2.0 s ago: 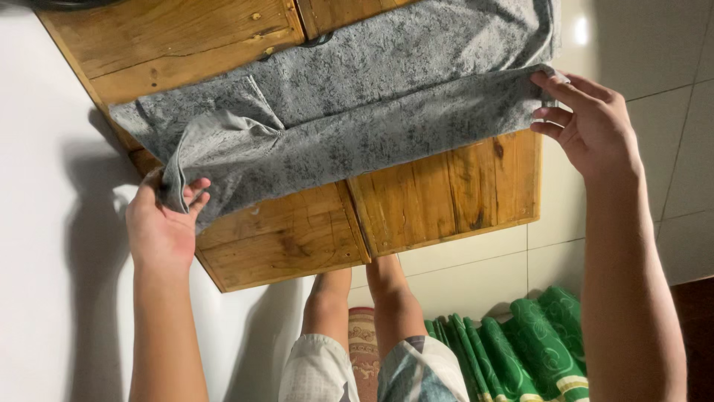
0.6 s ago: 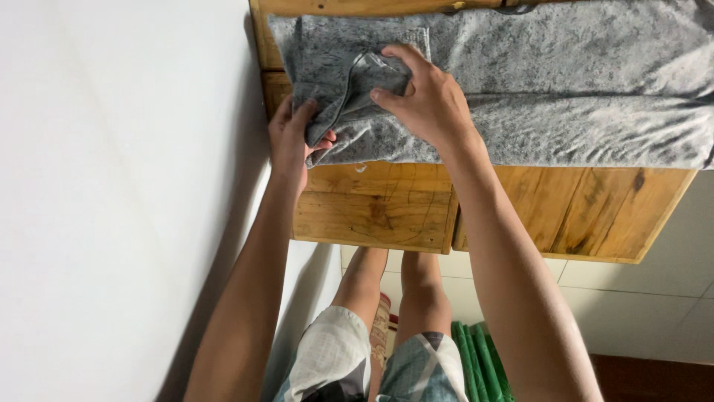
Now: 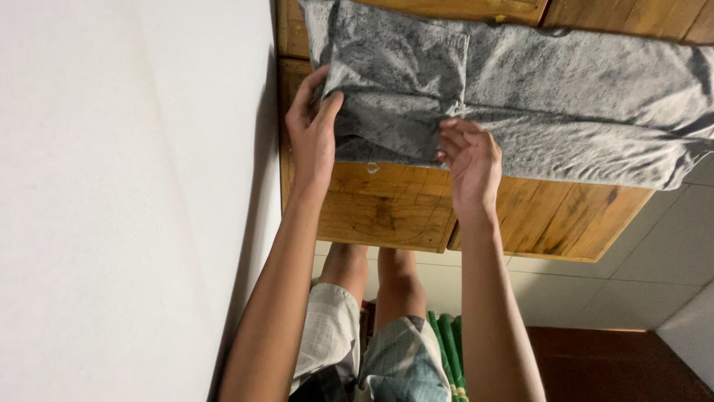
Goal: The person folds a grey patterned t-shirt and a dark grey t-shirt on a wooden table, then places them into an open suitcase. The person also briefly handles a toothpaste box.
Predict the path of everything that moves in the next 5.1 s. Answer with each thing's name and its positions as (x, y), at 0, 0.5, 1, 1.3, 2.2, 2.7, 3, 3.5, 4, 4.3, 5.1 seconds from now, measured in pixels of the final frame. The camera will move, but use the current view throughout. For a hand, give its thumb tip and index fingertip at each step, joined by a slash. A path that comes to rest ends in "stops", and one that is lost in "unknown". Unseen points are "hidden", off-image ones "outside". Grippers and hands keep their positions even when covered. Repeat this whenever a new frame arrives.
grey patterned t-shirt: (508, 106) (516, 98) (542, 97) (564, 103) (589, 97) (597, 101) (573, 98) (566, 95) (565, 93) (544, 94) (527, 96)
left hand: (340, 97)/(336, 74) (330, 119)/(339, 138) (367, 86)/(334, 59) (436, 84)/(419, 40) (457, 80)/(438, 33) (460, 81)/(439, 35) (452, 82)/(430, 36) (438, 79)/(424, 30) (431, 80)/(416, 32) (424, 79)/(409, 34) (411, 76)/(395, 31)
right hand: (469, 124)/(452, 122) (442, 120)/(468, 100) (452, 113)/(492, 78) (513, 146)/(544, 114) (616, 111)/(686, 68) (704, 121)/outside (462, 126)/(486, 78) (704, 118)/outside (481, 118)/(503, 75) (668, 114)/(703, 87) (438, 112)/(455, 75)

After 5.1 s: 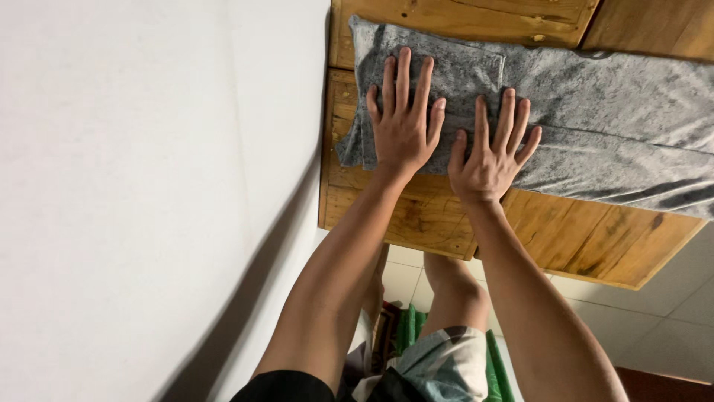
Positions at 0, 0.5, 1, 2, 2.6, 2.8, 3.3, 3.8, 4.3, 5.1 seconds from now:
grey patterned t-shirt: (547, 121) (585, 125) (613, 127) (693, 169) (708, 162) outside (707, 157) (685, 161) (693, 158) (704, 156)
left hand: (438, 96)/(425, 58) (423, 85)/(427, 44) (439, 90)/(440, 46) (667, 163)/(702, 129) (668, 161)/(706, 126) (663, 153)/(696, 120) (652, 148)/(687, 117) (646, 148)/(686, 119) (650, 146)/(683, 115) (660, 147)/(697, 118)
right hand: (462, 130)/(481, 97) (471, 131)/(488, 98) (531, 136)/(561, 104) (637, 223)/(677, 215) (713, 180)/outside (706, 197)/outside (688, 201)/outside (620, 197)/(655, 182) (637, 184)/(675, 162) (654, 172)/(692, 153)

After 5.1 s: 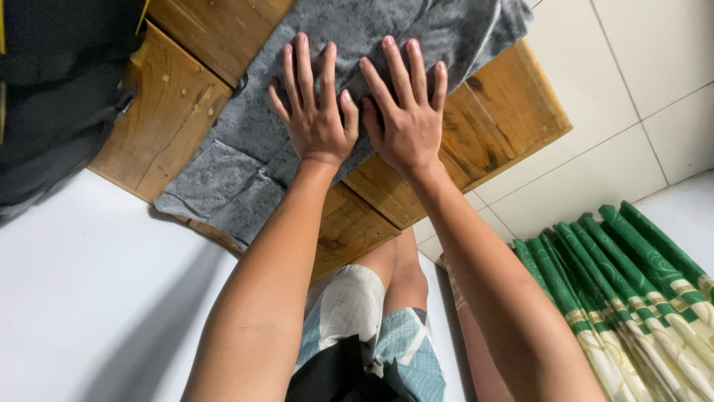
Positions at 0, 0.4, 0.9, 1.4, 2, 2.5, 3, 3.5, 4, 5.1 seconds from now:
grey patterned t-shirt: (340, 84) (306, 86) (302, 130) stops
left hand: (339, 87)/(329, 44) (368, 100)/(352, 48) outside unknown
right hand: (365, 101)/(365, 62) (454, 205)/(483, 145) outside unknown

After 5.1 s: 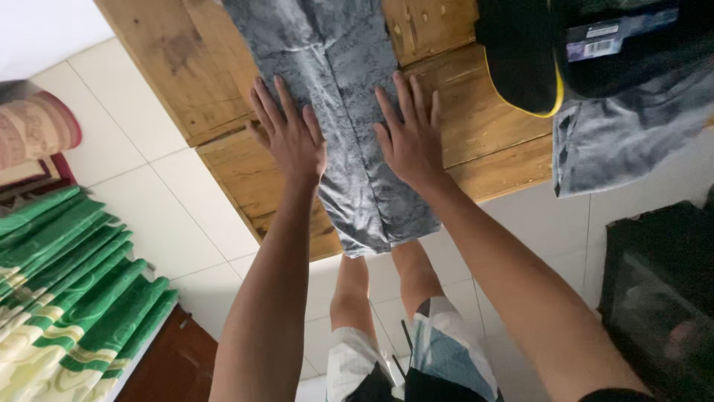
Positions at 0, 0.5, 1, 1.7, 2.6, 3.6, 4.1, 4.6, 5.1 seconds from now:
left hand: (307, 108)/(278, 81) (312, 99)/(282, 68) (313, 109)/(283, 79) (311, 105)/(284, 75) (311, 105)/(285, 76) (315, 105)/(287, 75) (314, 105)/(286, 76) (322, 109)/(295, 80) (396, 375)/(402, 339)
right hand: (380, 129)/(381, 96) (385, 114)/(386, 82) (346, 127)/(342, 97) (348, 134)/(346, 103) (347, 142)/(343, 110) (354, 208)/(343, 186) (361, 255)/(352, 231) (385, 295)/(380, 275) outside

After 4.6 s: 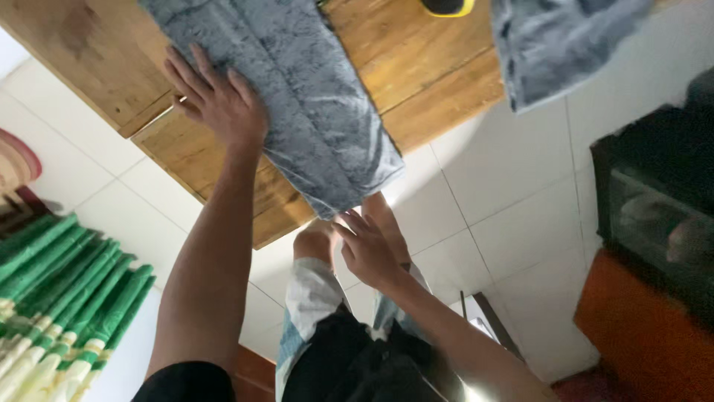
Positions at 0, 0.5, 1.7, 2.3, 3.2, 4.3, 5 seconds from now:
left hand: (230, 71)/(191, 45) (343, 306)/(345, 272) unknown
right hand: (345, 246)/(336, 227) outside unknown

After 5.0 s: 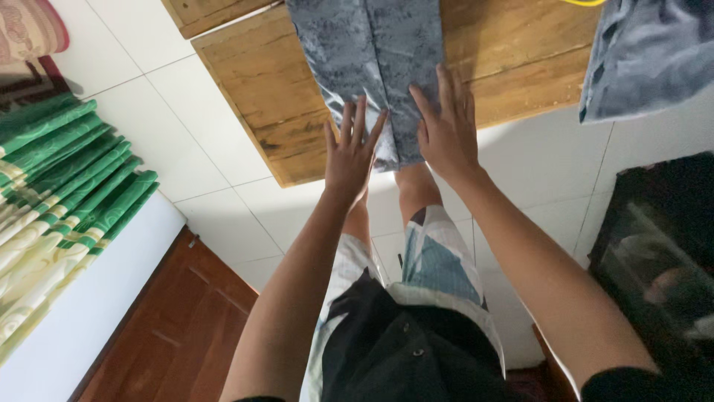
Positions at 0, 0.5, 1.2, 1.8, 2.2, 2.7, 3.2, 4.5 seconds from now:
grey patterned t-shirt: (374, 61) (382, 68) (384, 60) outside (382, 103) (384, 102) (378, 105) (353, 92)
left hand: (376, 156)/(386, 110) (364, 151)/(341, 139) (337, 138)/(322, 113) (349, 140)/(354, 114) (312, 78)/(312, 77) (320, 119)/(319, 111) (324, 128)/(300, 114) (291, 121)/(310, 108)
right hand: (421, 122)/(414, 86) (424, 125)/(445, 103) (462, 99)/(470, 72) (421, 111)/(413, 100) (410, 34)/(413, 33) (426, 77)/(423, 69) (406, 109)/(438, 76) (369, 147)/(357, 140)

